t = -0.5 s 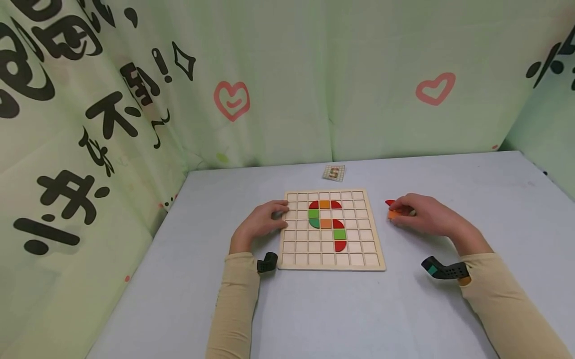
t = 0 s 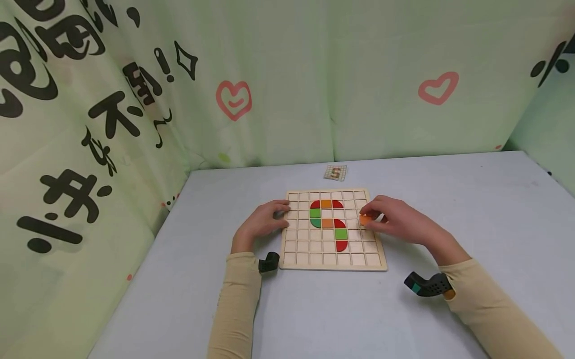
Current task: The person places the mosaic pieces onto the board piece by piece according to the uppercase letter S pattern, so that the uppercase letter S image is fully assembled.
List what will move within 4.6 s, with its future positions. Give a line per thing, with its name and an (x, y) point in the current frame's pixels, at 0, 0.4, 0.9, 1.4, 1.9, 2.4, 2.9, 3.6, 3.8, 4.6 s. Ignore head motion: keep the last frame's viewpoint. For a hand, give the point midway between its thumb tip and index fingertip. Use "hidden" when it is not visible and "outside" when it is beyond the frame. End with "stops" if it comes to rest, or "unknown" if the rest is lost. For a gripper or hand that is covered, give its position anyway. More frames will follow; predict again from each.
orange square mosaic tile: (366, 219) (342, 242) (330, 241) stops
right hand: (369, 222) (347, 240) (334, 242) (335, 244) (335, 246) (335, 244) (358, 200) (398, 184) (400, 189) (394, 200)

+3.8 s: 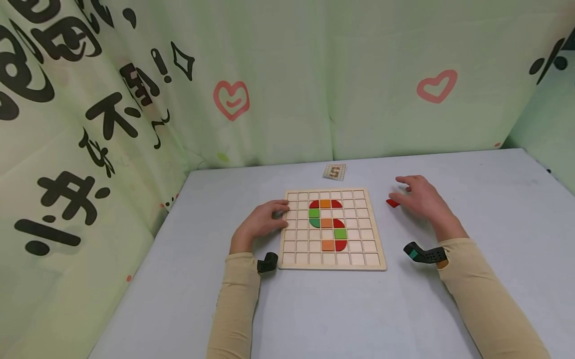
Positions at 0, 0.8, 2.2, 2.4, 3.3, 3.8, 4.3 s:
red quarter-circle mosaic tile: (393, 202) (393, 201) (384, 206) (384, 205) (384, 207) (382, 207) (376, 201)
right hand: (399, 188) (393, 199) (390, 206) (389, 207) (387, 208) (387, 208) (379, 204)

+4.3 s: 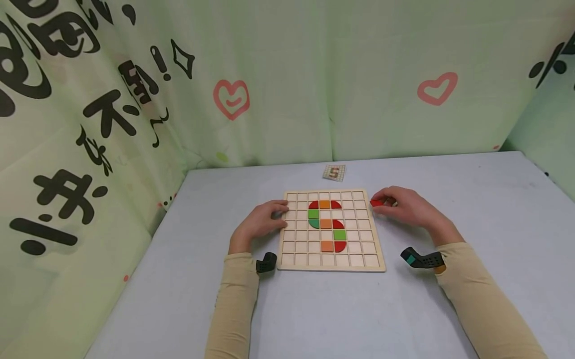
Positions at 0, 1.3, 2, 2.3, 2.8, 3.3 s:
red quarter-circle mosaic tile: (376, 202) (317, 239) (314, 245) stops
right hand: (378, 205) (323, 240) (317, 248) (317, 248) (318, 246) (322, 243)

